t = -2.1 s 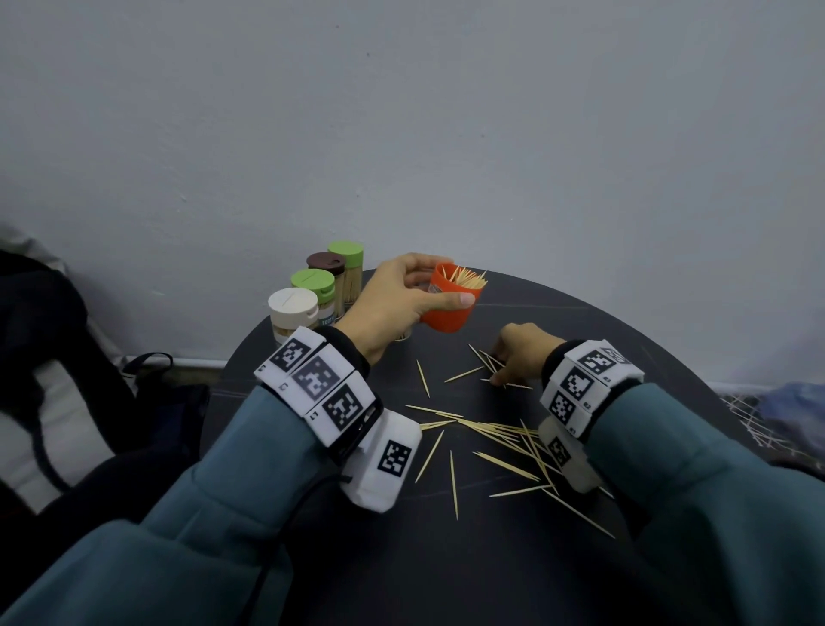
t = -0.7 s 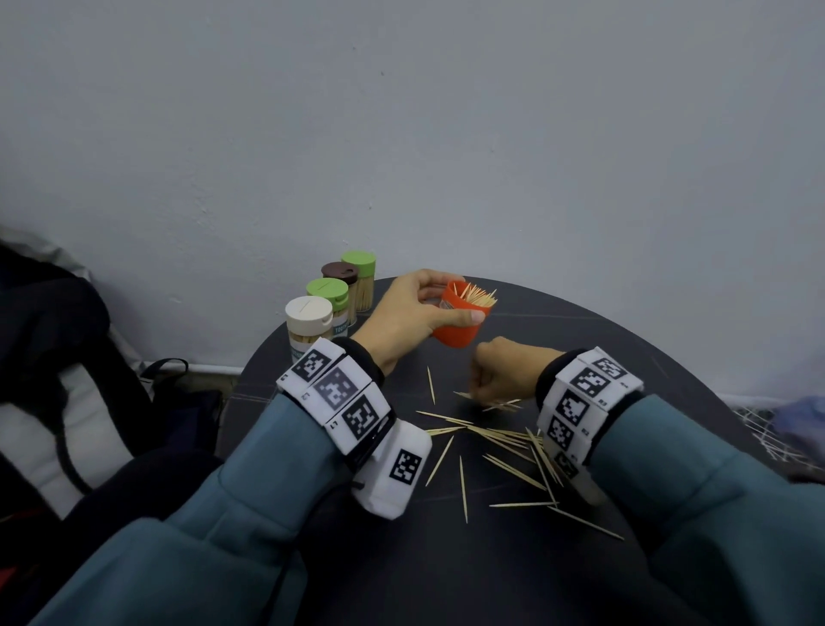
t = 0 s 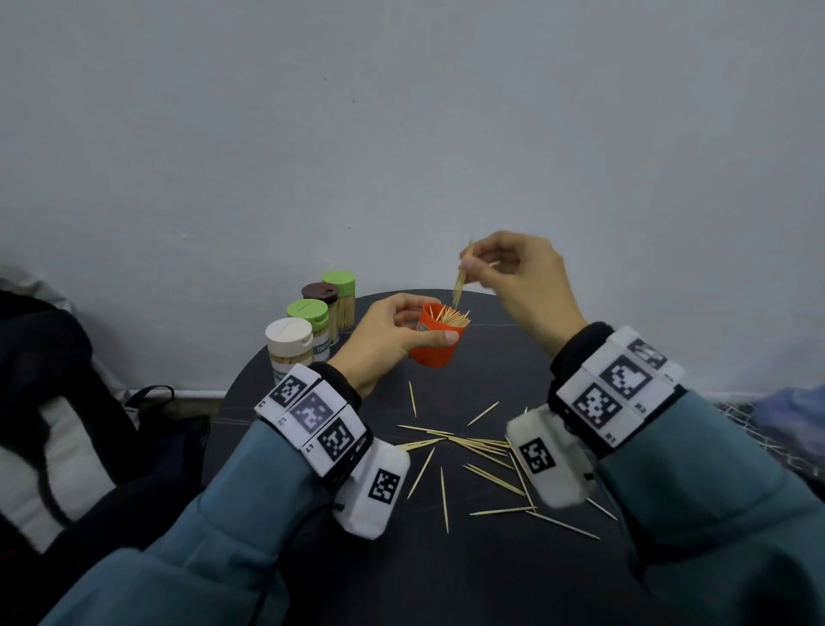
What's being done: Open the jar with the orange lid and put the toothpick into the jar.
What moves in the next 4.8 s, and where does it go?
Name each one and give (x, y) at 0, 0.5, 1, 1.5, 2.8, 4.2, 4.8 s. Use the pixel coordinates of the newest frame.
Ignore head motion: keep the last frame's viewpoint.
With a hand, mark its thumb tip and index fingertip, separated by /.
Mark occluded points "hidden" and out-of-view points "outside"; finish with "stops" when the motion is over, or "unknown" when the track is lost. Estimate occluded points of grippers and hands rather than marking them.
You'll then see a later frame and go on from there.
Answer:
orange toothpick jar: (438, 336) (439, 338) (442, 342) (443, 344) (445, 351) (457, 355) (457, 356)
bunch of toothpicks: (480, 447) (480, 447) (480, 447) (485, 447) (486, 420) (473, 321) (473, 335)
left hand: (453, 334)/(439, 300) (455, 333)/(441, 299) (459, 336)/(445, 302) (462, 340)/(448, 306) (463, 348)/(450, 313) (474, 351)/(462, 316) (475, 353)/(465, 317)
right hand: (460, 259)/(458, 260) (527, 412)/(504, 387) (499, 441)/(481, 413) (488, 460)/(481, 428) (500, 422)/(502, 421) (481, 305)/(467, 301) (476, 316)/(470, 316)

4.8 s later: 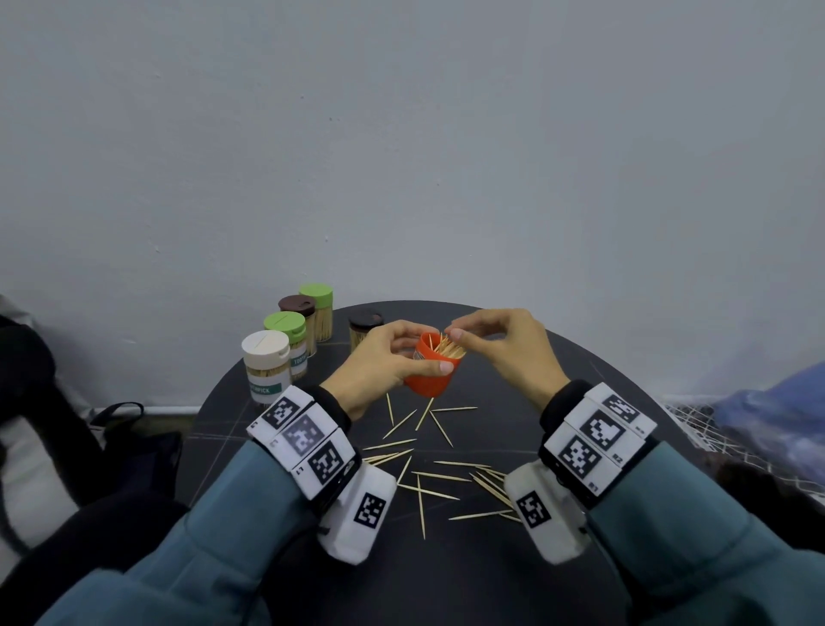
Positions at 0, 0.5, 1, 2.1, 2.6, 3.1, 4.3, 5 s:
bunch of toothpicks: (491, 487) (491, 487) (491, 487) (494, 482) (489, 480) (487, 459) (457, 335) hidden
right hand: (449, 326)/(444, 327) (518, 516)/(505, 446) (566, 483)/(552, 489) (492, 507)/(488, 458) (493, 473)/(489, 463) (496, 469)/(499, 453) (447, 331)/(448, 328) (449, 332)/(432, 312)

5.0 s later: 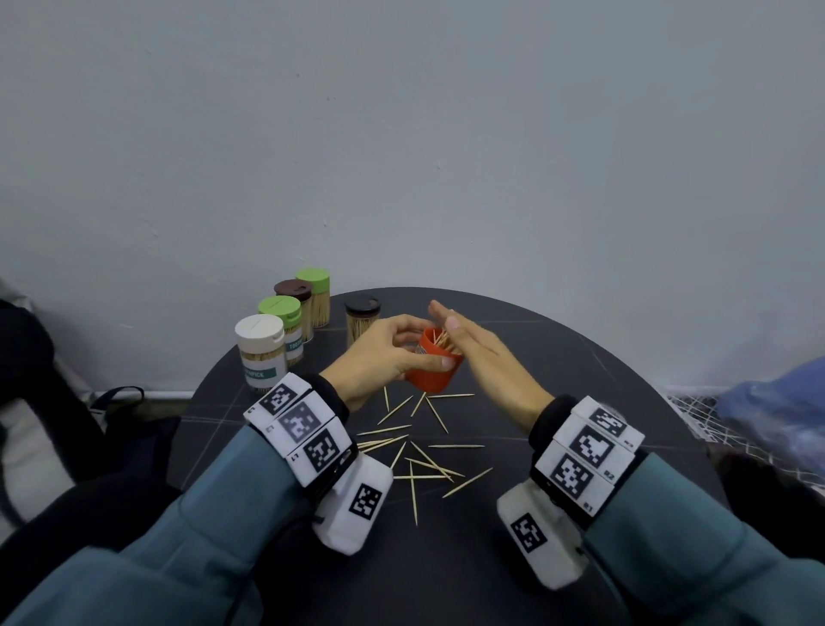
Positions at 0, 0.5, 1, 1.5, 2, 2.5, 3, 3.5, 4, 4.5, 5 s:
orange toothpick jar: (434, 361) (386, 346) (355, 347) (335, 353) (332, 356) (346, 353) (368, 351) (382, 355) (397, 358) (405, 351) (398, 348)
bunch of toothpicks: (382, 441) (382, 441) (382, 441) (370, 440) (357, 450) (397, 439) (433, 414) (451, 386) (431, 286) (424, 319) hidden
left hand: (450, 360)/(442, 326) (397, 342)/(392, 308) (369, 343)/(360, 309) (347, 347)/(340, 311) (344, 349)/(337, 313) (362, 349)/(355, 314) (384, 346)/(375, 312) (398, 352)/(391, 316) (412, 358)/(407, 322) (419, 350)/(414, 317) (411, 345)/(404, 311)
right hand: (445, 316)/(428, 296) (433, 401)/(432, 377) (389, 428)/(360, 397) (377, 479)/(350, 425) (335, 453)/(332, 445) (381, 427)/(385, 424) (416, 415)/(413, 413) (431, 374)/(432, 380) (422, 275)/(424, 274) (416, 303)/(416, 306) (424, 297)/(399, 284)

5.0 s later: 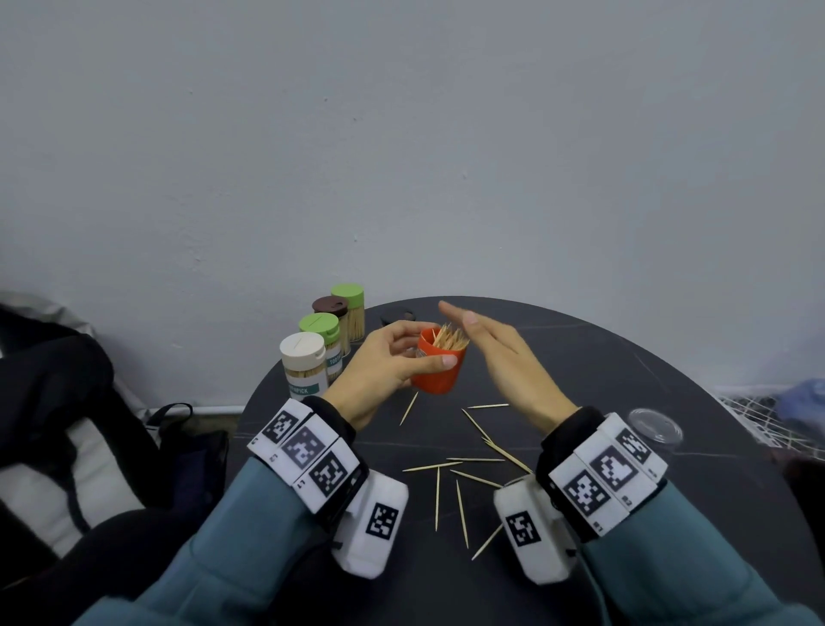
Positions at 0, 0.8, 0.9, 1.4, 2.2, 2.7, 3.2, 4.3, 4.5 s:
orange toothpick jar: (438, 361) (401, 340) (402, 341) (411, 346) (417, 351) (416, 348) (435, 363) (427, 360) (428, 362)
bunch of toothpicks: (447, 465) (447, 465) (447, 465) (452, 465) (441, 460) (490, 367) (449, 324) hidden hidden
left hand: (451, 358)/(441, 324) (414, 335)/(395, 307) (418, 336)/(398, 307) (426, 341)/(406, 310) (430, 346)/(412, 314) (432, 344)/(413, 312) (452, 361)/(437, 327) (445, 356)/(429, 323) (445, 358)/(430, 324)
right hand: (463, 311)/(436, 297) (456, 426)/(412, 405) (469, 439)/(422, 417) (463, 476)/(454, 450) (450, 459)/(448, 441) (489, 366)/(492, 374) (438, 316)/(437, 324) (477, 351)/(466, 330) (508, 421)/(494, 404)

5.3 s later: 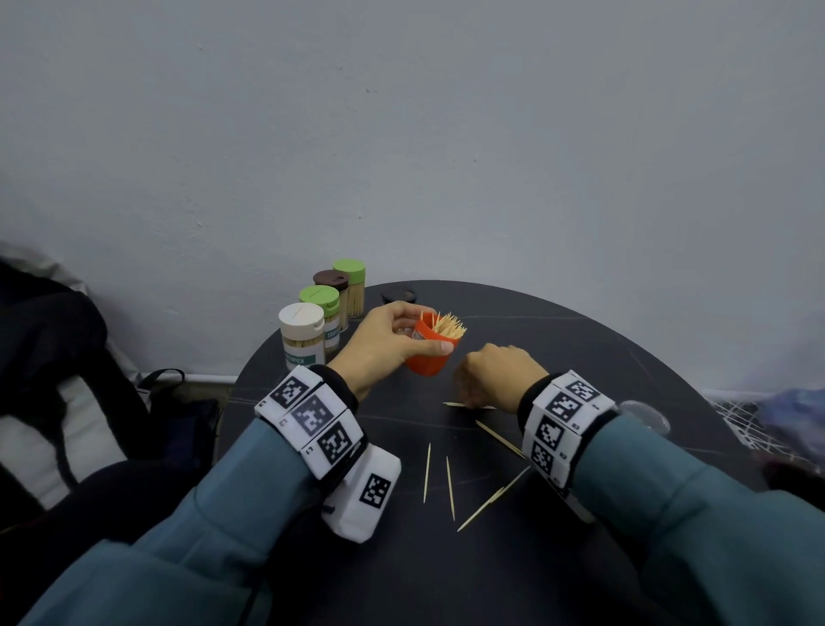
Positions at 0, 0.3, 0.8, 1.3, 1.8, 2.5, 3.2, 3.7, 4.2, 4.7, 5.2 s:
orange toothpick jar: (432, 345) (432, 344) (435, 348) (436, 348) (436, 349) (436, 348) (423, 334) (427, 338) (428, 339) (442, 340) (490, 339)
bunch of toothpicks: (500, 439) (500, 439) (485, 472) (480, 456) (513, 437) (492, 269) hidden hidden hidden hidden hidden
three toothpicks: hidden hidden (444, 481) (444, 481) (444, 481) (444, 481) (444, 481) (445, 482) (473, 358) (481, 276) hidden
left hand: (450, 342)/(435, 307) (451, 341)/(435, 307) (452, 345)/(437, 311) (453, 346)/(438, 311) (454, 346)/(439, 311) (454, 345)/(441, 310) (440, 333)/(423, 299) (443, 336)/(427, 303) (447, 334)/(431, 300) (460, 336)/(445, 302) (510, 337)/(493, 299)
right hand: (465, 389)/(459, 386) (507, 417)/(499, 417) (488, 490)/(475, 458) (488, 459)/(485, 447) (509, 434)/(508, 437) (481, 259)/(484, 260) (470, 451)/(434, 415) (451, 480)/(447, 469) (479, 370)/(473, 363) (475, 269)/(465, 268) (551, 329)/(545, 312)

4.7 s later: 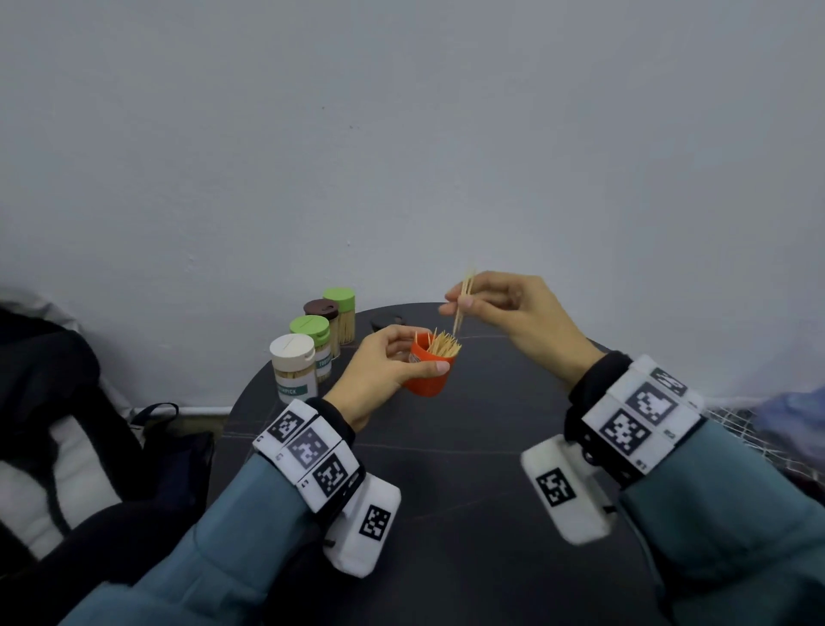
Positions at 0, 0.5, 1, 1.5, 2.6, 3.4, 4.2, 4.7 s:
orange toothpick jar: (429, 365) (475, 362) (526, 383) (538, 386) (531, 391) (474, 370) (372, 322) (519, 376)
clear plastic lid: (625, 438) (625, 438) (621, 406) (609, 360) (591, 360) (508, 337) (370, 283) (534, 342)
toothpick jar with black lid: (388, 323) (388, 323) (388, 323) (388, 323) (388, 323) (388, 323) (414, 338) (535, 337)
left hand: (446, 361)/(431, 328) (494, 360)/(477, 323) (545, 378)/(526, 344) (558, 385)/(544, 349) (558, 395)/(550, 360) (495, 368)/(483, 334) (393, 316)/(376, 283) (531, 378)/(512, 343)
right hand: (456, 297)/(446, 296) (535, 349)/(528, 332) (588, 390)/(587, 383) (582, 331)/(562, 343) (554, 340)/(542, 337) (479, 315)/(467, 320) (412, 339)/(416, 305) (528, 352)/(526, 317)

